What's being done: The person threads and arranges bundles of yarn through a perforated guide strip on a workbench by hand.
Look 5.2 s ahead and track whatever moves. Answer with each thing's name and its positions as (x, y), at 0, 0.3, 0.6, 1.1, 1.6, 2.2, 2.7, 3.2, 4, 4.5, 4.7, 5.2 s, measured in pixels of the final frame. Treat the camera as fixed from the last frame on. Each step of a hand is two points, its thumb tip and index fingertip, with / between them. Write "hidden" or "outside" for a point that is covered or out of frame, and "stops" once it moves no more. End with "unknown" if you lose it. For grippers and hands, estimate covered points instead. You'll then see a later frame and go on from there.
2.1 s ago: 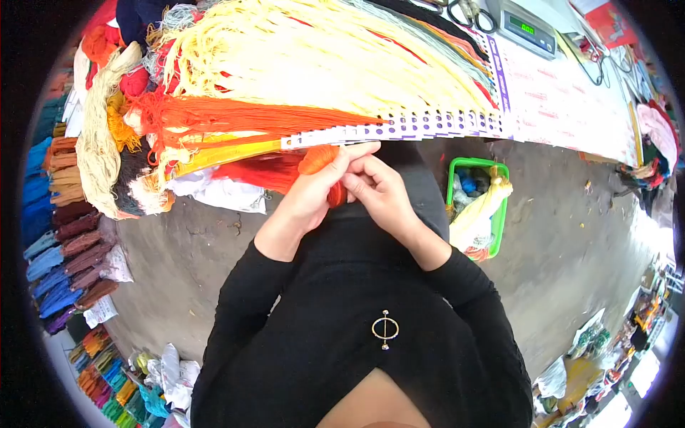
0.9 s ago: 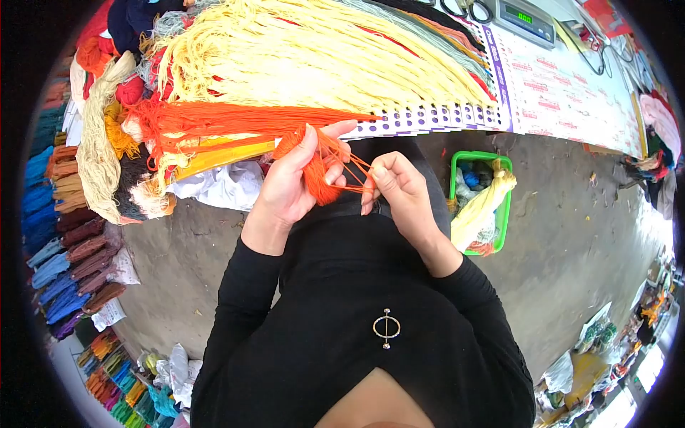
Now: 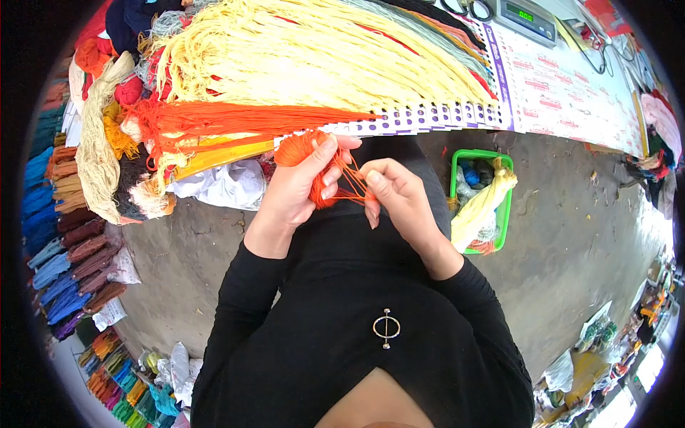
orange yarn bundle: (304, 154) (298, 153) (301, 153) (190, 186) (326, 165) (335, 113) (319, 111) (333, 104) (310, 107) (250, 121) (299, 113) (229, 141)
thin bunch of orange yarn strands: (353, 184) (354, 182) (350, 181) (462, 148) (507, 158) (397, 118) (379, 113) (390, 105) (352, 93) (334, 93) (367, 87) (296, 94)
left hand: (328, 136)/(353, 141) (320, 131)/(344, 146) (322, 135)/(345, 155) (137, 184)/(139, 184) (345, 110)/(371, 109) (393, 113)/(397, 120) (368, 104)/(372, 111) (379, 110)/(388, 98) (363, 106)/(354, 112) (266, 85)/(280, 81) (328, 87)/(344, 64) (191, 102)/(204, 94)
right hand: (371, 172)/(367, 181) (374, 173)/(370, 182) (364, 187)/(362, 188) (612, 173)/(611, 174) (425, 118)/(420, 112) (403, 110)/(407, 118) (402, 115)/(409, 111) (407, 115)/(410, 107) (404, 120)/(404, 116) (403, 117)/(405, 113) stops

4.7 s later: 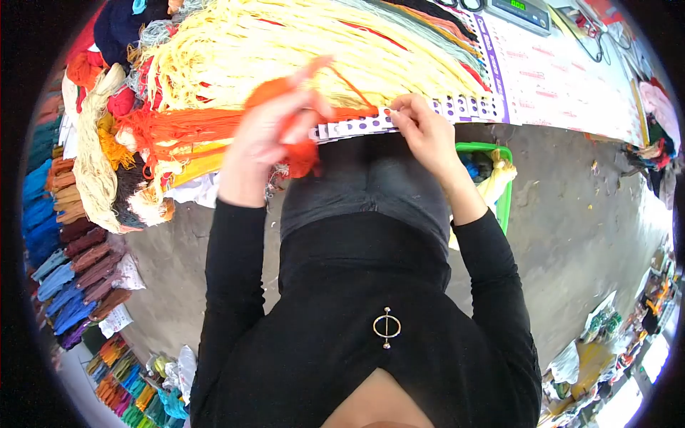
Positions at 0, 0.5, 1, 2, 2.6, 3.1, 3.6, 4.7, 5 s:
orange yarn bundle: (284, 118) (220, 148) (300, 165) (314, 168) (314, 169) (314, 168) (287, 158) (319, 130) (326, 118)
thin bunch of orange yarn strands: (351, 87) (283, 97) hidden hidden hidden hidden hidden hidden hidden
thin bunch of orange yarn strands: hidden hidden hidden (359, 172) (355, 170) (355, 172) (355, 170) (406, 111) (401, 107)
left hand: (310, 89)/(327, 64) (179, 112)/(192, 103) (332, 153)/(360, 150) (310, 126)/(354, 130) (306, 128)/(349, 132) (307, 129)/(349, 132) (305, 140)/(338, 173) (371, 104)/(389, 115) (397, 111)/(403, 118)
right hand: (396, 116)/(397, 109) (395, 110)/(397, 109) (330, 182)/(333, 182) (381, 164)/(374, 176) (378, 165)/(371, 177) (378, 166)/(371, 178) (380, 171)/(381, 167) (413, 110)/(410, 111) (409, 106)/(413, 105)

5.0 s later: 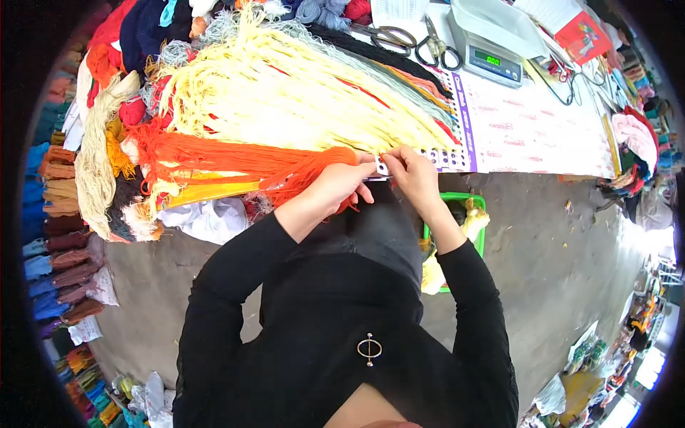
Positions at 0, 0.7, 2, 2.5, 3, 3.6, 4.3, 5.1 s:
orange yarn bundle: (318, 164) (306, 159) (228, 190) (322, 225) (315, 256) (278, 220) (302, 191) (175, 227)
thin bunch of orange yarn strands: (381, 158) (360, 160) hidden hidden hidden hidden hidden hidden
thin bunch of orange yarn strands: hidden hidden hidden hidden hidden (346, 239) (363, 219) (477, 210)
left hand: (377, 161)/(382, 168) (349, 149)/(354, 162) (239, 171)/(261, 167) (336, 198)/(368, 199) (305, 208)/(359, 210) (297, 193)/(344, 200) (318, 165)/(358, 178) (103, 233)/(105, 208)
right hand: (388, 158)/(391, 157) (384, 162)/(389, 157) (365, 184)/(374, 179) (343, 229)/(341, 232) (367, 262)/(358, 266) (369, 236)/(360, 247) (393, 205)/(380, 221) (606, 231)/(600, 234)

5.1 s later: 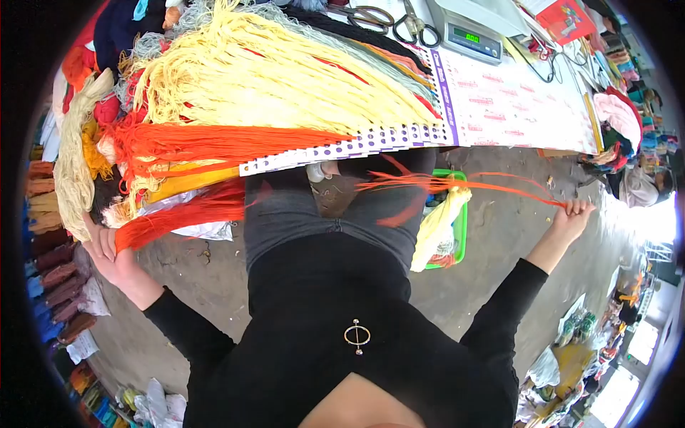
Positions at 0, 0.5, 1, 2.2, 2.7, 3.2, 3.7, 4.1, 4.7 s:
orange yarn bundle: (155, 223) (301, 153) (305, 138) (197, 191) (310, 185) (296, 180) (290, 179) (204, 193) (316, 153)
thin bunch of orange yarn strands: (460, 184) (380, 138) (370, 135) (288, 132) hidden hidden hidden hidden hidden
thin bunch of orange yarn strands: hidden hidden hidden hidden hidden (339, 191) (333, 202) (392, 175) (464, 175)
left hand: (84, 238)/(85, 212) (351, 132)/(364, 138) (368, 138)/(370, 144) (158, 146)/(176, 130) (323, 154)/(360, 162) (299, 145)/(339, 151) (299, 143)/(339, 152) (145, 177)/(155, 177) (359, 129)/(375, 136)
right hand: (592, 203)/(586, 206) (383, 139)/(381, 137) (377, 134)/(377, 135) (370, 149)/(376, 142) (347, 190)/(342, 193) (361, 186)/(355, 192) (347, 198)/(345, 207) (532, 169)/(526, 165) (403, 137)/(399, 135)

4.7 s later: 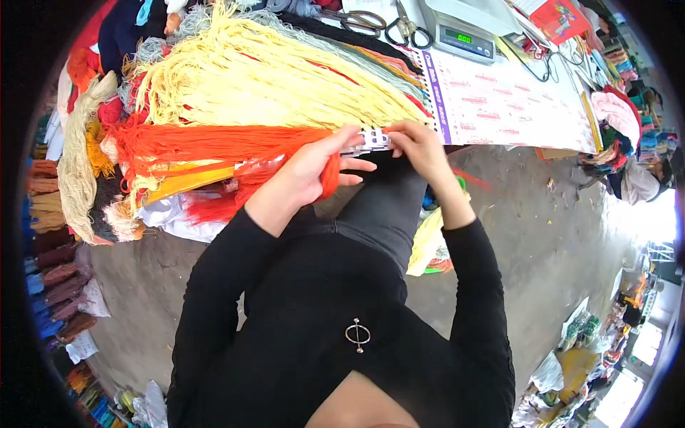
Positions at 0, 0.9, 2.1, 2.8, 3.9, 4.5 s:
orange yarn bundle: (305, 150) (309, 134) (275, 156) (301, 174) (290, 173) (291, 171)
thin bunch of orange yarn strands: (455, 171) (375, 132) (368, 133) hidden hidden hidden
left hand: (345, 126)/(363, 134) (371, 132)/(375, 138) (288, 112)/(292, 123) (317, 150)/(349, 156) (289, 136)/(329, 138) (301, 140)/(335, 141)
right hand: (392, 135)/(389, 134) (381, 128)/(383, 133) (370, 145)/(381, 132) (334, 183)/(330, 185) (359, 171)/(353, 177) (356, 173)/(349, 181)

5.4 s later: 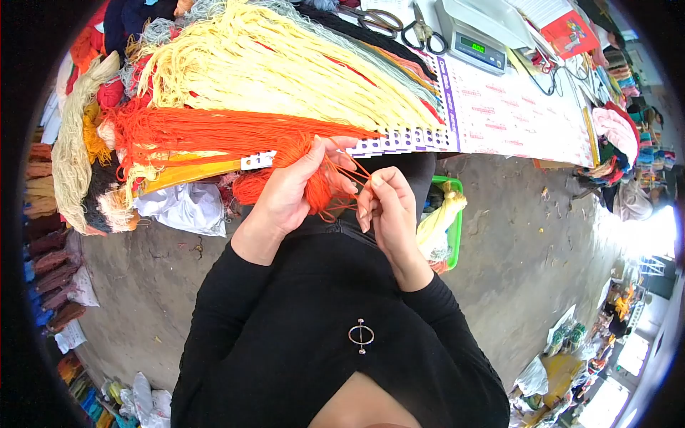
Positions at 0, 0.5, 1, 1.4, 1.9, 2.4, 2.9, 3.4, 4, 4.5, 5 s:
orange yarn bundle: (308, 173) (302, 170) (296, 178) (161, 195) (270, 164) (337, 134) (331, 129) (333, 139) (228, 165) (333, 180) (318, 179)
thin bunch of orange yarn strands: (354, 177) (354, 188) (366, 183) (425, 174) (530, 204) (402, 135) (397, 132) (405, 147) (319, 118) hidden hidden
left hand: (317, 137)/(351, 142) (316, 139)/(351, 146) (309, 141)/(330, 190) (87, 188)/(90, 171) (284, 113)/(316, 108) (388, 121)/(396, 136) (391, 136)/(394, 144) (404, 149)/(403, 158) (218, 117)/(237, 113) (341, 137)/(383, 155) (325, 127)/(358, 129)
right hand: (377, 177)/(371, 183) (378, 180)/(371, 187) (384, 193)/(385, 195) (565, 185)/(560, 184) (489, 145)/(494, 137) (407, 135)/(409, 136) (404, 136)/(408, 134) (409, 137)/(410, 132) (391, 149)/(398, 143) (375, 176)/(367, 182) (394, 171)/(386, 182)

